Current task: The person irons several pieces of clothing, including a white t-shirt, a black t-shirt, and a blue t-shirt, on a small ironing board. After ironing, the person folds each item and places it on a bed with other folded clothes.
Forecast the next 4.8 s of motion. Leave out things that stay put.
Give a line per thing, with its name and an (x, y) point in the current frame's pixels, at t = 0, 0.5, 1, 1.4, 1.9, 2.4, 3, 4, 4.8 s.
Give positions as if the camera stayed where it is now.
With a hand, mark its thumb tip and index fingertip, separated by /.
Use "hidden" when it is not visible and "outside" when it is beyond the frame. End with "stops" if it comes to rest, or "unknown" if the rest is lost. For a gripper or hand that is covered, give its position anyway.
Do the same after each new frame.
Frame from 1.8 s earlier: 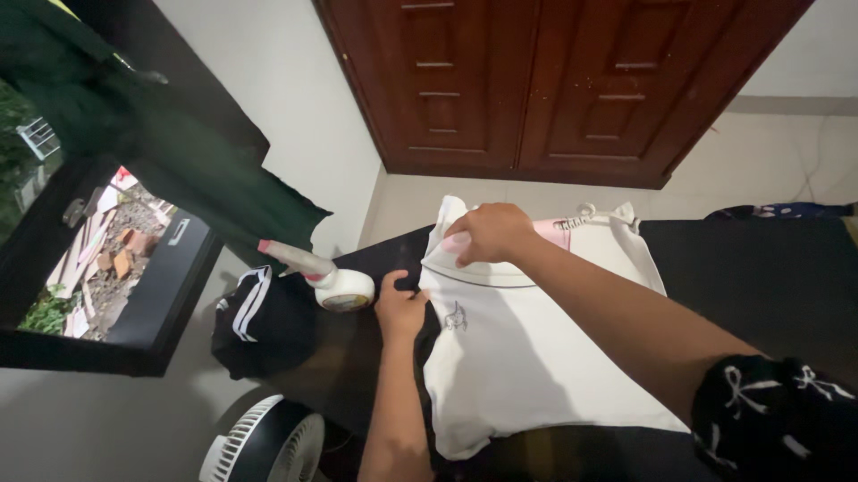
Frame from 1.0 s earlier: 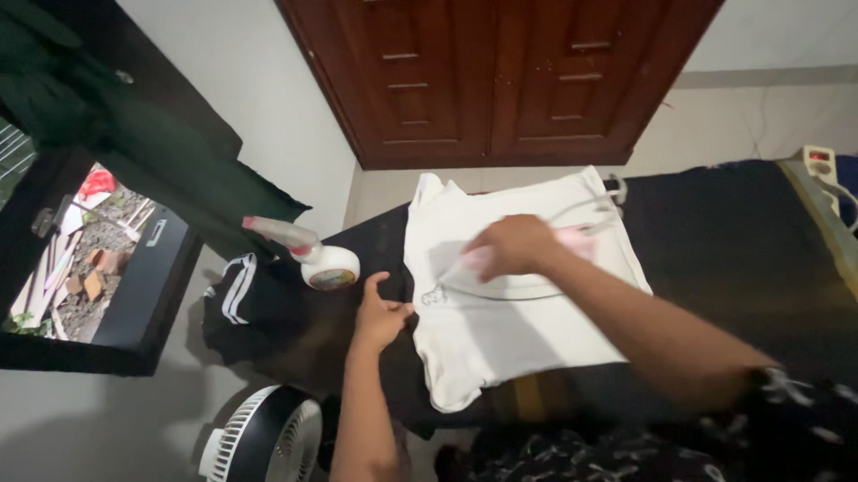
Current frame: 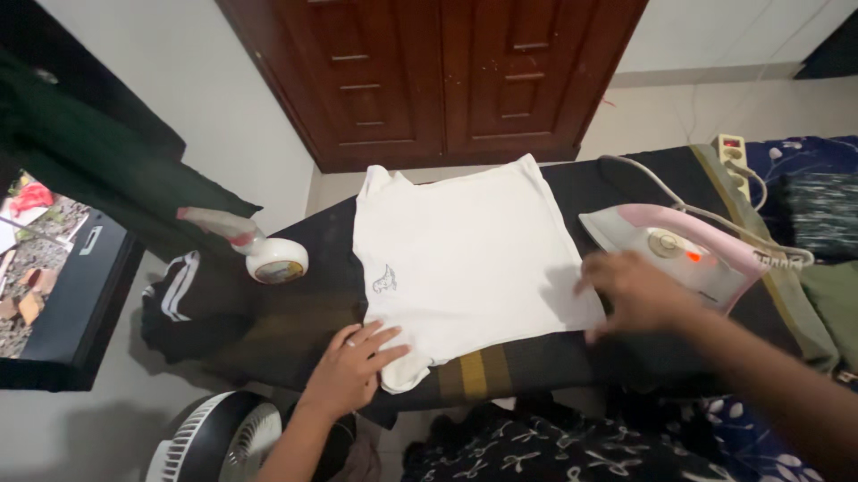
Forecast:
pink and white iron: (677, 254) (677, 254) (677, 254) (677, 254) (540, 260) (499, 277) (670, 205) (685, 218) (685, 218)
white printed t-shirt: (469, 268) (451, 226) (443, 244) (442, 253) (441, 256) (460, 241) (457, 237) (456, 270) (463, 269)
left hand: (374, 366)/(405, 348) (362, 260)/(352, 254) (357, 326)/(345, 304) (355, 327)/(332, 319) (348, 338)/(329, 323) (345, 338)/(334, 322) (365, 250)/(358, 243) (347, 279)/(357, 247) (358, 241)/(349, 244)
right hand: (598, 337)/(578, 293) (542, 229)/(563, 196) (547, 264)/(571, 218) (582, 252)/(594, 199) (506, 278)/(497, 250) (458, 300)/(449, 273) (618, 199)/(625, 176) (556, 226)/(535, 226) (572, 211)/(598, 158)

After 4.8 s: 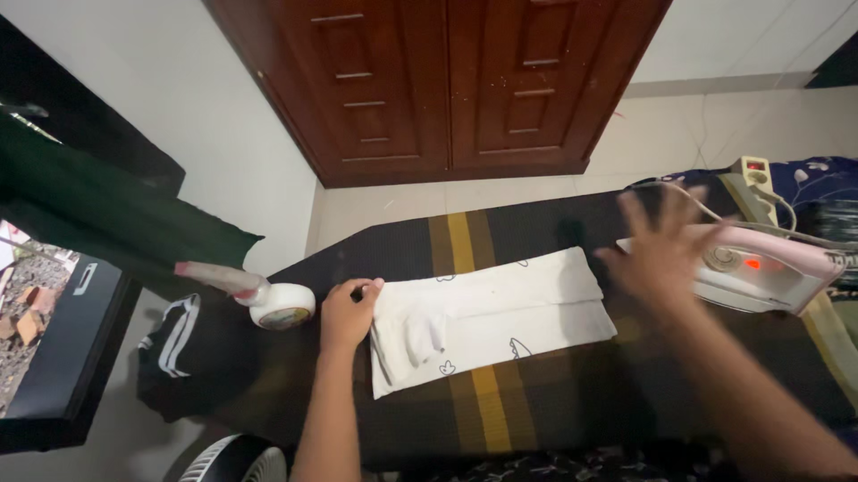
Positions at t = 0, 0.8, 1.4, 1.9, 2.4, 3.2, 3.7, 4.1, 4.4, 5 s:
pink and white iron: (735, 265) (483, 282) (682, 259) (715, 256) (715, 256) (715, 256) (715, 256) (593, 288) (468, 358) (501, 312)
white printed t-shirt: (489, 317) (498, 327) (489, 317) (496, 309) (487, 309) (424, 325) (455, 337) stops
left hand: (378, 285)/(368, 287) (382, 288)/(378, 292) (370, 286)/(364, 289) (458, 323)/(452, 288) (473, 305)/(465, 280) (401, 308)/(405, 300) (383, 305)/(375, 305) (375, 285)/(375, 285) (373, 279)/(371, 279) (359, 261)/(359, 257)
right hand: (604, 256)/(632, 201) (446, 303)/(433, 278) (633, 255)/(630, 231) (527, 304)/(526, 263) (568, 289)/(602, 236) (432, 312)/(440, 269) (689, 258)/(710, 195) (579, 292)/(553, 256) (442, 384)/(421, 346) (478, 319)/(458, 289)

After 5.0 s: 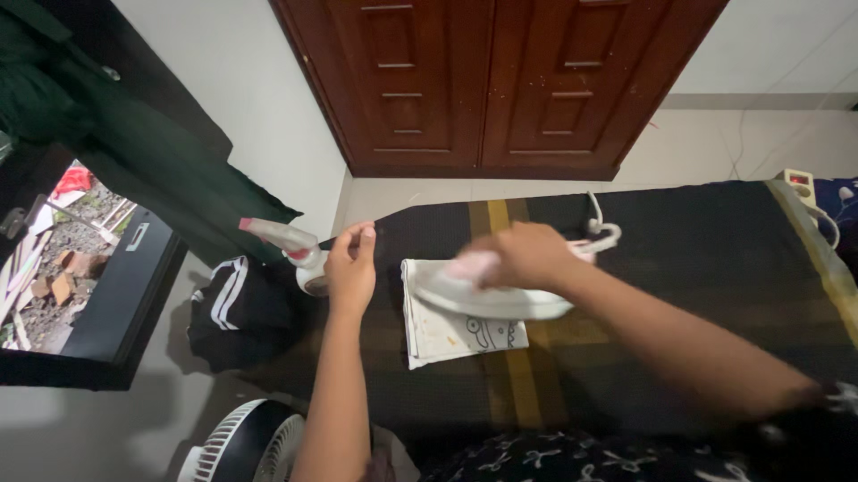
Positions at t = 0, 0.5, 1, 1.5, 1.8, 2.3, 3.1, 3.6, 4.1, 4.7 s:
pink and white iron: (503, 284) (570, 256) (640, 256) (639, 256) (648, 259) (539, 280) (495, 272) (507, 279) (600, 262) (639, 283)
white printed t-shirt: (463, 315) (437, 310) (433, 309) (479, 274) (469, 288) (471, 285) (466, 288) (466, 285) (477, 283) (498, 307)
left hand: (369, 230)/(369, 227) (507, 290)/(467, 261) (470, 259)/(467, 249) (432, 256)/(432, 245) (428, 296)/(412, 277) (430, 289)/(420, 271) (435, 288)/(430, 271) (435, 289)/(430, 270) (431, 292)/(422, 272) (486, 275)/(476, 263)
right hand: (480, 293)/(463, 263) (531, 237)/(553, 206) (598, 230)/(627, 201) (598, 231)/(624, 204) (607, 226)/(596, 196) (520, 239)/(515, 210) (490, 244)/(483, 217) (490, 253)/(481, 223) (586, 222)/(582, 197) (508, 332)/(506, 338)

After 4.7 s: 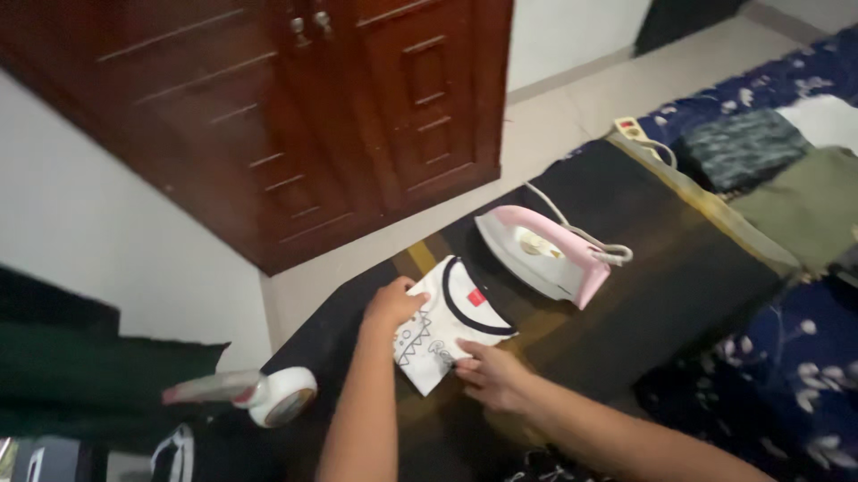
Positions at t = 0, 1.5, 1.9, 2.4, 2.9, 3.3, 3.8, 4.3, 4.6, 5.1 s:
pink and white iron: (547, 254) (547, 254) (547, 254) (547, 254) (547, 254) (547, 254) (547, 254) (529, 248) (566, 230) (608, 209)
white printed t-shirt: (446, 324) outside outside outside outside hidden hidden hidden hidden hidden
black shorts with white stripes: (201, 459) (201, 459) (201, 459) (201, 459) (201, 459) (201, 459) (196, 452) (456, 291) (471, 232) (464, 306)
left hand: (424, 300)/(412, 292) outside outside outside (537, 244)/(541, 218) (287, 402)/(262, 392) (230, 447)/(196, 466) (437, 255)/(420, 235) (409, 216)/(395, 196) (428, 285)/(410, 267)
right hand: (462, 343)/(465, 349) outside outside outside (567, 252)/(564, 197) (347, 398)/(308, 373) (336, 356)/(302, 335) (513, 233)/(509, 191) (553, 211)/(539, 184) (470, 271)/(492, 272)

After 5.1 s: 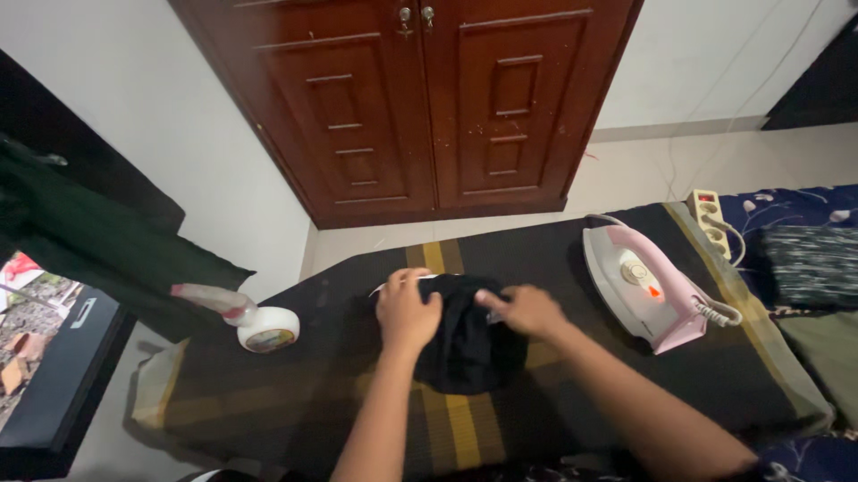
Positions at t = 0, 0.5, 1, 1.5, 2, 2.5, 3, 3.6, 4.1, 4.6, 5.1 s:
pink and white iron: (643, 284) (643, 284) (643, 284) (643, 284) (643, 284) (643, 284) (643, 284) (518, 319) (573, 326) (504, 329) (486, 300)
black shorts with white stripes: (463, 332) (485, 255) (442, 301) (428, 306) (435, 273) (456, 315) (456, 298) stops
left hand: (435, 298)/(424, 275) (406, 244)/(401, 240) (438, 382)/(433, 350) (381, 342)/(355, 350) (356, 264)/(328, 234) (404, 377)/(379, 336) (383, 373)/(358, 361) (383, 334)/(359, 323) (376, 336)/(355, 324) stops
right hand: (482, 296)/(505, 303) (547, 193)/(555, 184) (585, 282)/(564, 285) (495, 320)/(517, 295) (548, 208)/(539, 200) (588, 337)/(574, 326) (612, 290)/(630, 248) (492, 340)/(477, 310) (550, 345)/(533, 315) (476, 357)/(463, 325) (463, 320)/(447, 295)

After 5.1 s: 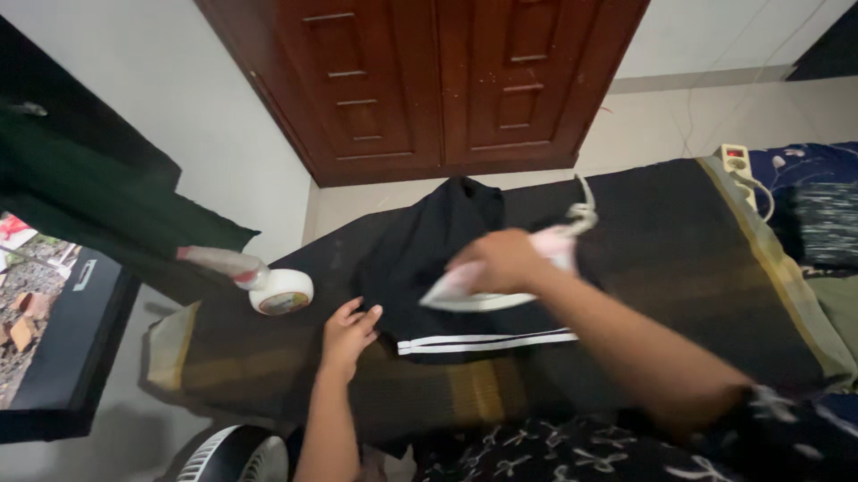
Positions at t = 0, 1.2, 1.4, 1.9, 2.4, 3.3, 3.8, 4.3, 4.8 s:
pink and white iron: (499, 277) (668, 232) stops
black shorts with white stripes: (463, 270) (445, 295) (443, 301) (429, 263) (437, 284) (453, 313) (452, 311) (446, 314) (444, 306)
left hand: (378, 308)/(363, 299) (381, 307)/(353, 290) (377, 313)/(346, 313) (331, 266)/(333, 268) (389, 318)/(326, 297) (379, 325)/(348, 305) (350, 327)/(327, 316) (348, 306)/(330, 288) (347, 308)/(326, 308)
right hand: (474, 296)/(456, 270) (548, 331)/(544, 315) (509, 275)/(521, 271) (491, 150)/(494, 150) (487, 250)/(488, 213) (561, 283)/(576, 271) (577, 268)/(561, 236) (472, 204)/(481, 196) (518, 201)/(530, 158)

